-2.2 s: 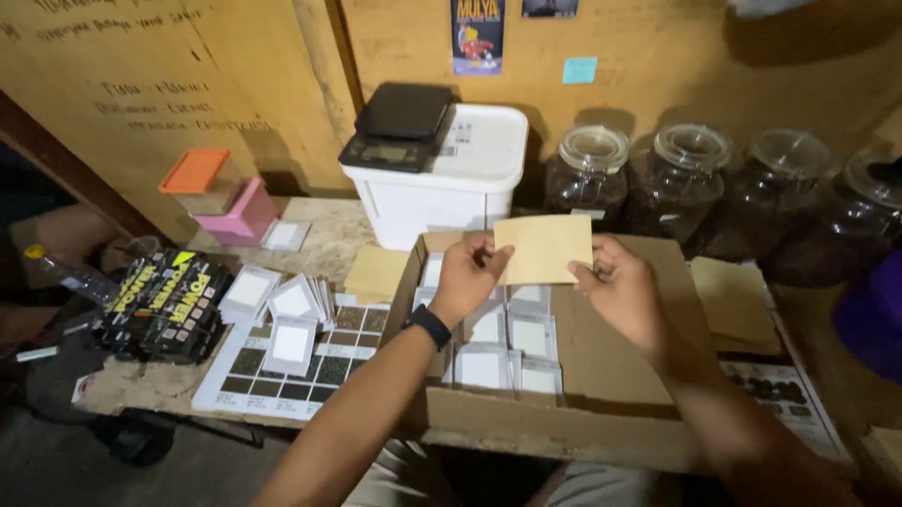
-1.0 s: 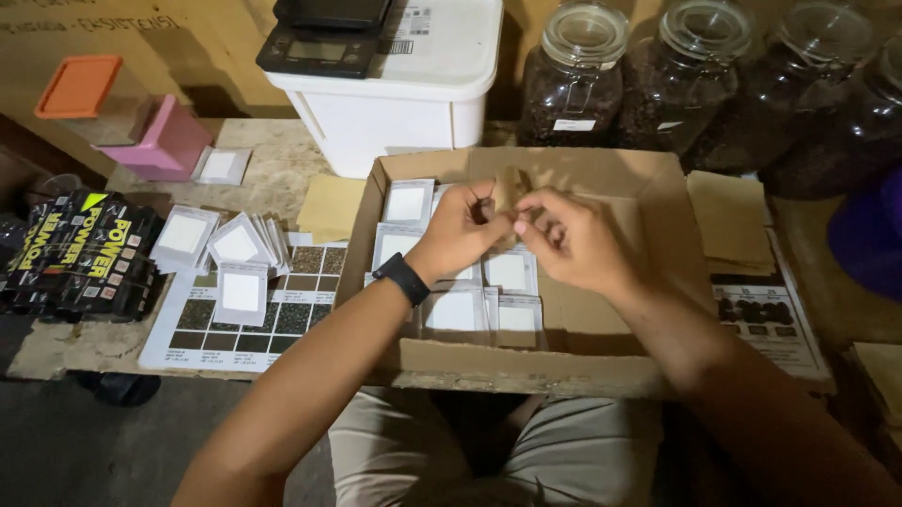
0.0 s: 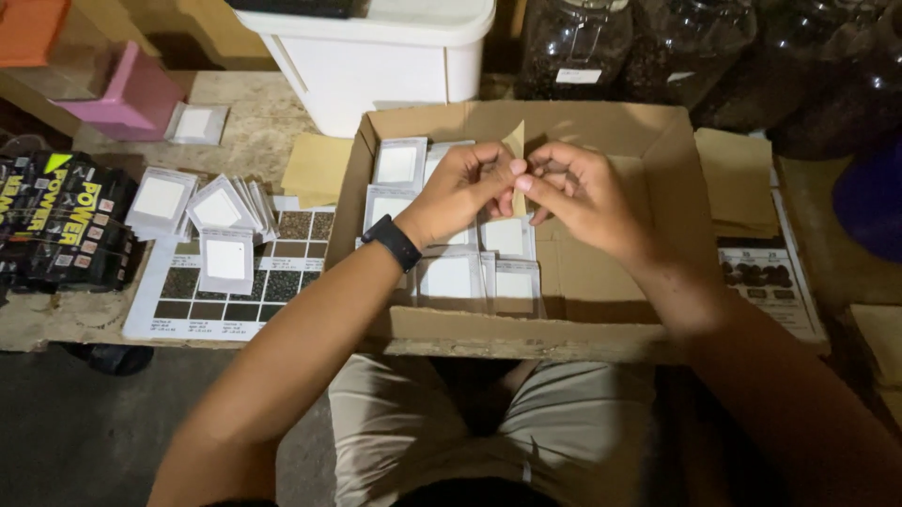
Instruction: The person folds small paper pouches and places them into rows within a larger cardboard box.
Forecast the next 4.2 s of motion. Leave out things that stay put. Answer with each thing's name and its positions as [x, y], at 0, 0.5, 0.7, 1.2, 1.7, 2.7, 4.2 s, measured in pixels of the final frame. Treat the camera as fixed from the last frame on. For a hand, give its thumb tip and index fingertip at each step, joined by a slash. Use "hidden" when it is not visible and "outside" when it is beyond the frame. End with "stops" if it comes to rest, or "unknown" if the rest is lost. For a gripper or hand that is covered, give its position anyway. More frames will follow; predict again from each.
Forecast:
brown paper pouch: [517, 166] [516, 167] [516, 170] [505, 132] [520, 145] [529, 167] [502, 146]
left hand: [524, 161]/[520, 187] [519, 167]/[519, 190] [514, 169]/[517, 188] [515, 172]/[506, 178] [532, 186]/[516, 82] [534, 205]/[534, 116] [483, 125]/[486, 102]
right hand: [520, 182]/[518, 171] [526, 180]/[525, 172] [524, 179]/[519, 173] [526, 165]/[525, 150] [540, 155]/[529, 148] [513, 209]/[511, 197] [501, 196]/[489, 165]

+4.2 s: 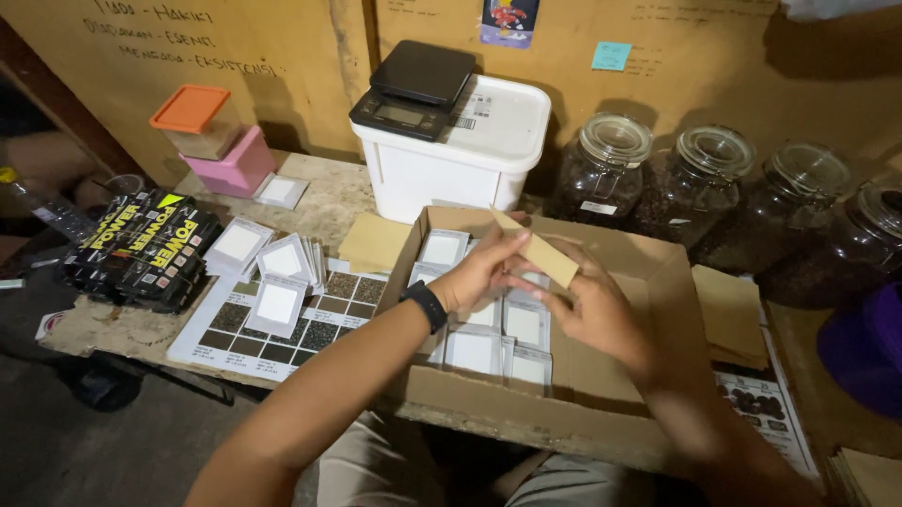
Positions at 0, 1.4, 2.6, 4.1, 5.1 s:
brown paper pouch: [538, 249] [517, 233] [507, 232] [496, 224] [510, 229]
white filter sachet: [526, 324] [526, 324] [527, 323] [565, 275] hidden
left hand: [527, 231]/[527, 215] [526, 220]/[514, 206] [520, 223]/[471, 174] [514, 213]/[451, 174] [524, 217]/[473, 187]
right hand: [533, 288]/[528, 261] [529, 315]/[528, 264] [538, 344]/[535, 302] [556, 268]/[566, 260] [557, 268]/[552, 268]

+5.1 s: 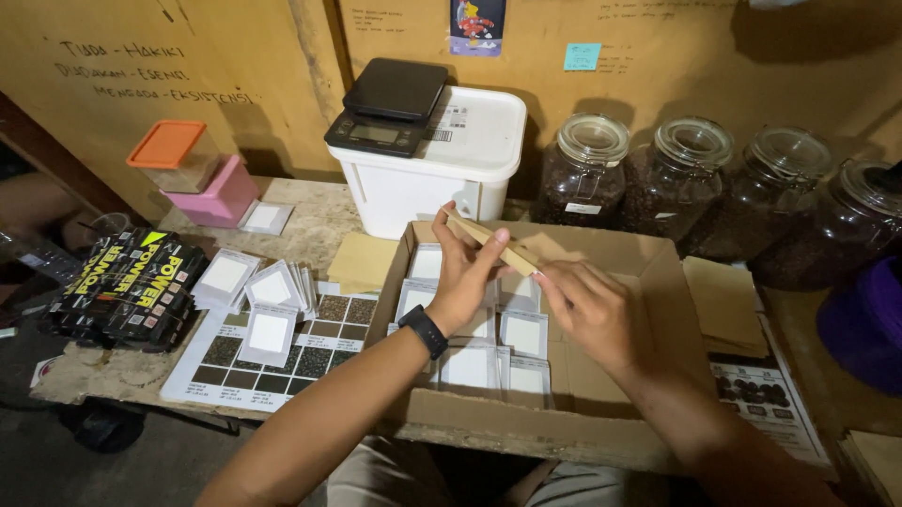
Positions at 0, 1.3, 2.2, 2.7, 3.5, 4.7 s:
brown paper pouch: [492, 242] [492, 241] [495, 242] [498, 245] [529, 253] [537, 269]
left hand: [504, 229]/[453, 202] [512, 244]/[445, 197] [494, 217]/[463, 206] [494, 222]/[475, 214] [516, 232]/[493, 229] [549, 289]/[541, 265]
right hand: [541, 277]/[536, 278] [546, 277]/[539, 270] [541, 277]/[538, 273] [538, 277]/[534, 269] [557, 277]/[551, 274] [552, 276]/[564, 265]

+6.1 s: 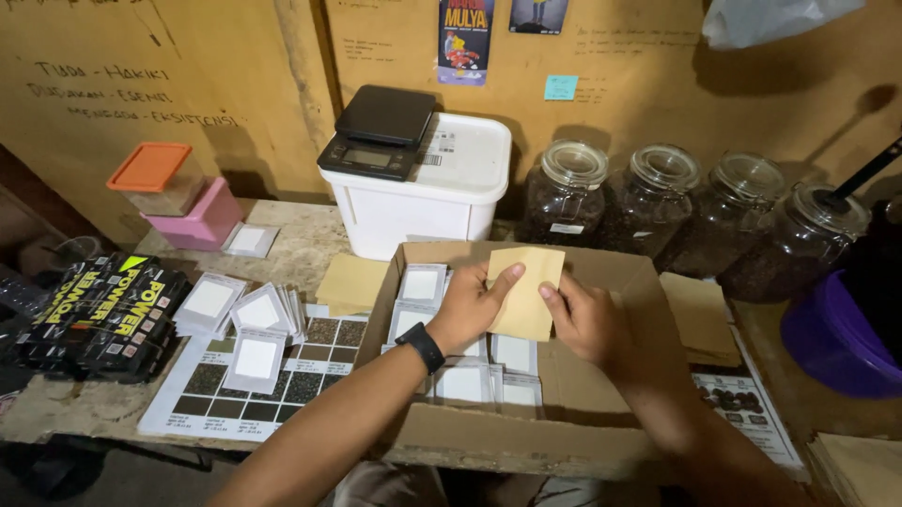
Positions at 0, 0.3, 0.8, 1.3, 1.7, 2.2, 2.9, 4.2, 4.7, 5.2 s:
brown paper pouch: [523, 293] [528, 288] [517, 284] [529, 268] [527, 273] [566, 240] [564, 251] outside outside hidden
left hand: [524, 260]/[524, 281] [548, 291]/[540, 280] [527, 263]/[527, 269] [541, 293]/[531, 279] [522, 302]/[526, 285] [510, 292]/[511, 281] [520, 341]/[543, 341] unknown
right hand: [546, 286]/[553, 300] [553, 287]/[559, 304] [535, 298]/[551, 306] [540, 292]/[559, 303] [545, 298]/[560, 289] [585, 268]/[610, 290] [582, 276]/[602, 287] outside outside [857, 493]/[886, 476]

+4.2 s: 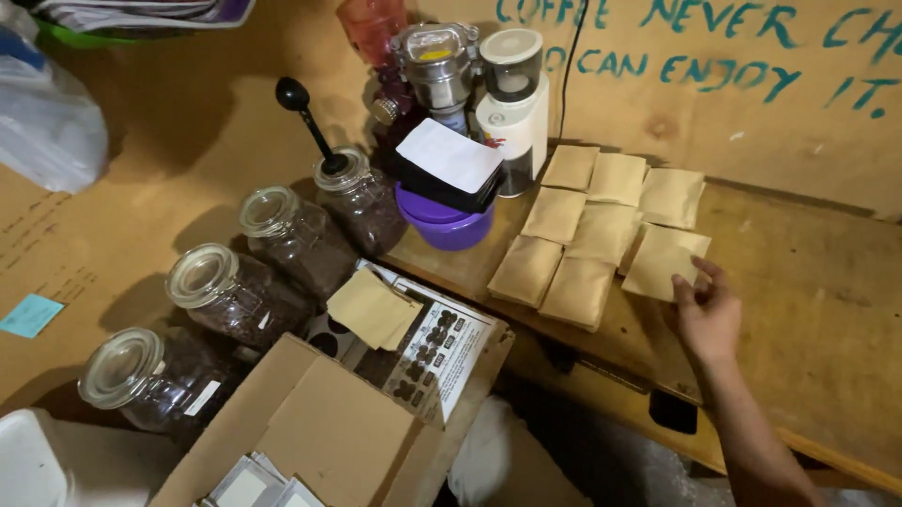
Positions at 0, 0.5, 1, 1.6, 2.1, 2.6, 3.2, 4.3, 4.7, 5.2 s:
brown paper pouch: [372, 308] [372, 308] [372, 308] [372, 308] [356, 374] [334, 462] outside outside outside outside
right hand: [676, 278]/[691, 263] [653, 291]/[663, 267] [515, 315]/[510, 294] [428, 336]/[396, 327] unknown

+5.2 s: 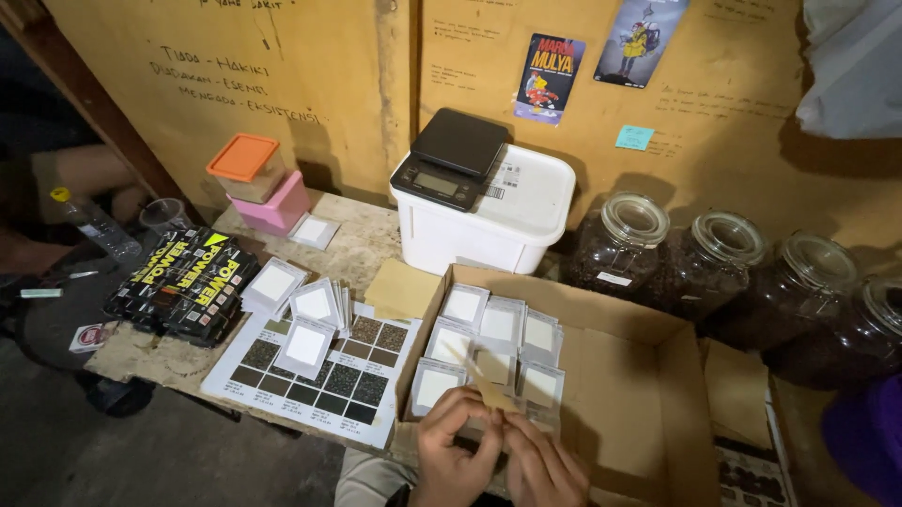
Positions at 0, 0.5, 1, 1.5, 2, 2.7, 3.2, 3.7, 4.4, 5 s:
brown paper pouch: [488, 386] [498, 387] [482, 388] [487, 391] [499, 389] [458, 367] [457, 367] [460, 367] [457, 366] [456, 359]
white filter sachet: [540, 334] [540, 334] [540, 334] [540, 334] [540, 334] [540, 334] [540, 334] [542, 333] [569, 325] [503, 388]
left hand: [495, 409]/[498, 426] [475, 403]/[479, 366] [447, 362]/[467, 321] [457, 372]/[468, 316] [487, 376]/[476, 312] [436, 339]/[446, 312] [425, 337]/[445, 325] [427, 334]/[446, 326] [421, 335]/[443, 332] [419, 330]/[444, 333]
right hand: [500, 429]/[505, 425] [520, 412]/[516, 416] [514, 433]/[507, 421] [479, 437]/[491, 416] [474, 436]/[497, 390] [520, 428]/[513, 432] [533, 366]/[538, 320] [558, 352]/[558, 360] [573, 325]/[574, 314] [512, 392]/[513, 390]

